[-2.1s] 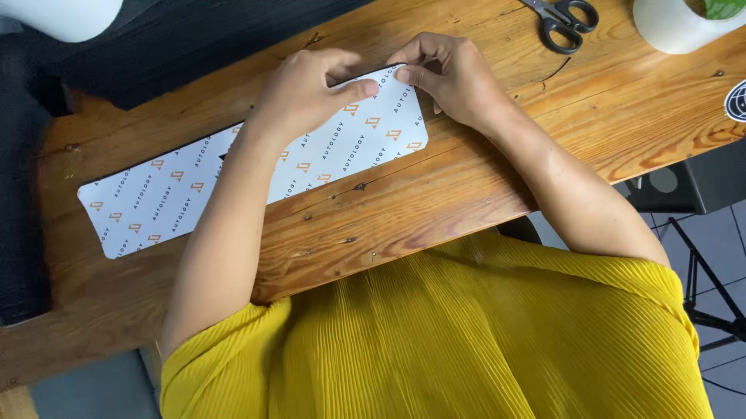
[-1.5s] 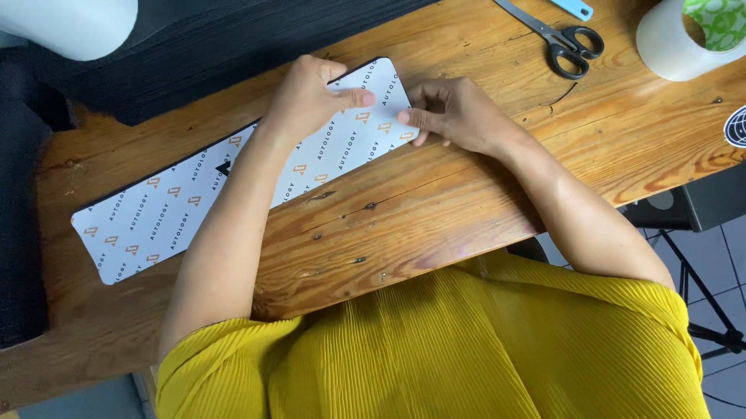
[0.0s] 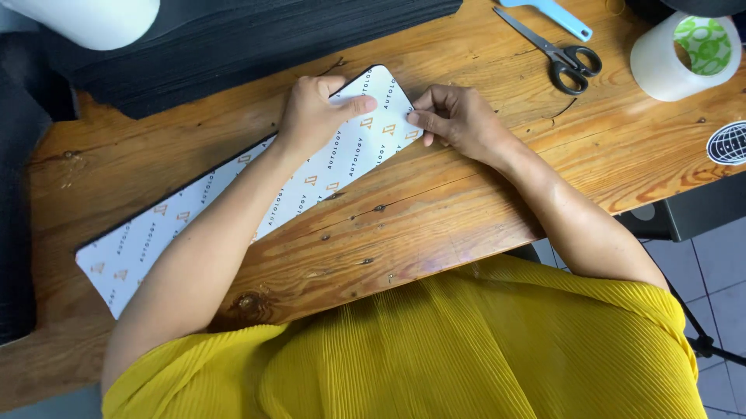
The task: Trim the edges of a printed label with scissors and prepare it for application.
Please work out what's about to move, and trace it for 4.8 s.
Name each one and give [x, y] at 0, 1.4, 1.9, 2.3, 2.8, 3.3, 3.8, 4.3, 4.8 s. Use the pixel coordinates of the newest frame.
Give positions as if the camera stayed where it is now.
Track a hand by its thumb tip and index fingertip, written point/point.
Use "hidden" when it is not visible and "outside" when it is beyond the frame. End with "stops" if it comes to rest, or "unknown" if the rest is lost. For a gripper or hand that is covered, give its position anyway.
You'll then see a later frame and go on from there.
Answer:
black-handled scissors: [554, 54] [503, 60] [448, 114] [437, 129] [430, 126] stops
left hand: [377, 102]/[340, 114] [359, 88]/[312, 108] [353, 89]/[334, 108] [350, 96]/[334, 112] [345, 101]/[331, 114] [353, 95]/[299, 107] [354, 96]/[333, 108] [354, 95]/[341, 101] [353, 97]/[339, 101]
right hand: [407, 117]/[413, 121] [523, 93]/[522, 80] [447, 149]/[446, 124] [438, 163]/[451, 135] [436, 165]/[454, 136] [446, 165]/[466, 133] [436, 166]/[463, 134] [438, 163]/[466, 134] [435, 169]/[470, 137]

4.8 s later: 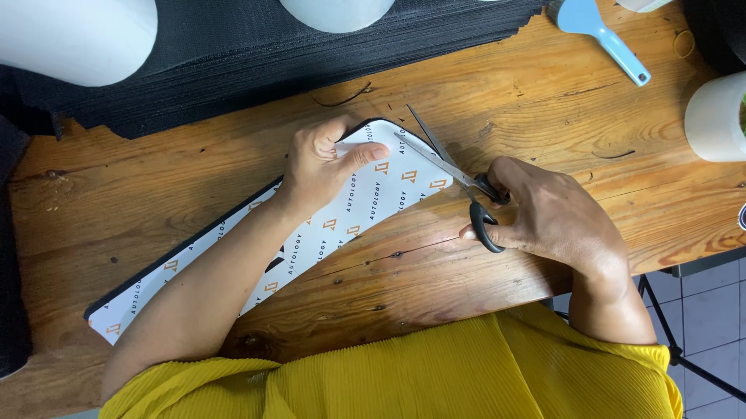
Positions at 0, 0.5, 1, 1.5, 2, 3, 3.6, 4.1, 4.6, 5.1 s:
left hand: [385, 150]/[368, 149] [386, 150]/[355, 158] [384, 152]/[376, 144] [385, 157]/[372, 156] stops
right hand: [467, 232]/[510, 203] [468, 230]/[513, 202] [471, 224]/[508, 197] [468, 227]/[508, 197] [478, 209]/[514, 200] [476, 228]/[501, 191] [481, 217]/[502, 194] [481, 222]/[507, 201] [472, 221]/[513, 204] [481, 214]/[515, 204]

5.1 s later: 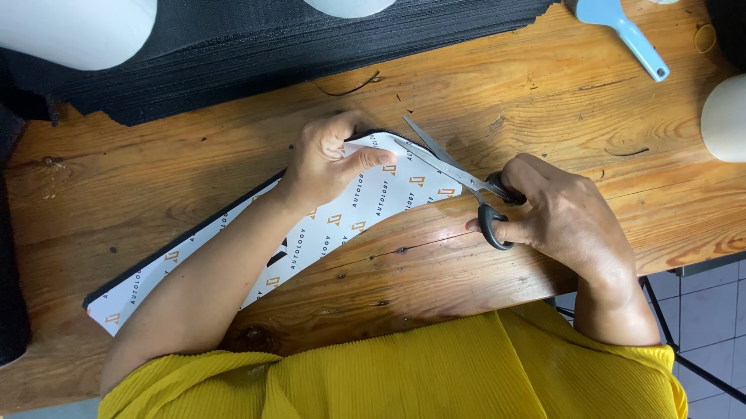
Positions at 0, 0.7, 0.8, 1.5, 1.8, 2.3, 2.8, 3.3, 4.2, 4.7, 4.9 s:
right hand: [491, 212]/[527, 203] [486, 209]/[523, 202] [491, 211]/[523, 201] [485, 211]/[521, 202] [482, 210]/[519, 200] [488, 213]/[520, 201] [473, 219]/[515, 201] [475, 214]/[515, 201] [481, 212]/[512, 195] [486, 207]/[516, 194] [481, 203]/[514, 189]

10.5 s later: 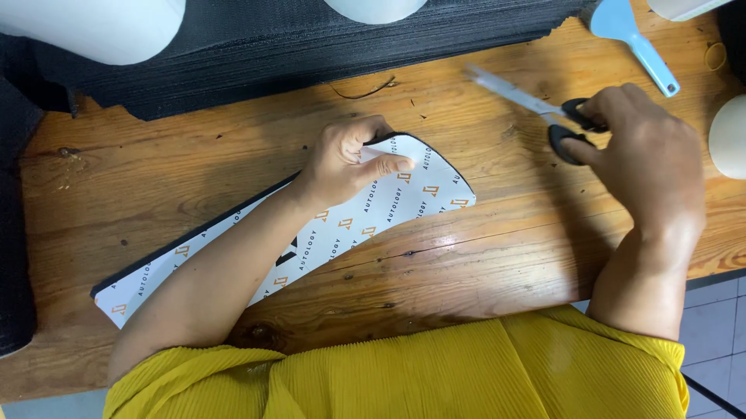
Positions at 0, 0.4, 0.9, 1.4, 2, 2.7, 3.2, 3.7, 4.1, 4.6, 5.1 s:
white printed label with black backing: [302, 239] [303, 246] [308, 255] [305, 258] [310, 259] [325, 262] [353, 255] [365, 228] [352, 190] [341, 228] [366, 230]
black-handled scissors: [545, 112] [576, 93] [602, 134] stops
left hand: [412, 163]/[400, 162] [414, 160]/[405, 155] [420, 159]/[388, 161] [428, 158]/[411, 160] [424, 161]/[408, 151] [446, 147]/[398, 150] [413, 199]/[384, 198] [157, 213]/[143, 297] [194, 222]/[184, 188] [226, 222]/[250, 195] [265, 315]/[312, 247]
right hand: [564, 139]/[592, 117] [612, 134]/[633, 99] [522, 147]/[489, 129] [459, 162]/[458, 157] [458, 177]/[454, 173] [478, 180]/[471, 181] [543, 170]/[533, 163] [459, 298]/[429, 211] [502, 211]/[558, 222] [393, 273]/[404, 216] [401, 226]/[459, 194]

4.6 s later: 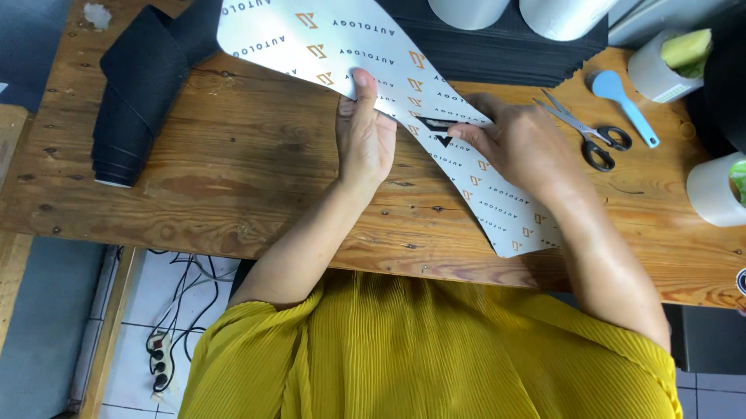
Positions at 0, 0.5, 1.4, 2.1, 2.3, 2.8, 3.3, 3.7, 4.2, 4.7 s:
white printed label with black backing: [422, 105] [435, 117] [457, 125] [455, 124] stops
left hand: [357, 78]/[369, 80] [362, 133]/[389, 134] [317, 136]/[310, 67] [334, 118]/[322, 110] [335, 117]/[317, 111] [335, 114]/[314, 112] [338, 116]/[313, 110] [333, 114]/[304, 117] [333, 115]/[302, 122] [325, 117]/[315, 118]
right hand: [451, 130]/[463, 111] [457, 124]/[497, 123] [478, 125]/[484, 117] [478, 132]/[495, 122] [478, 131]/[496, 124] [476, 133]/[503, 127] [475, 132]/[499, 125] [477, 130]/[502, 129] stops

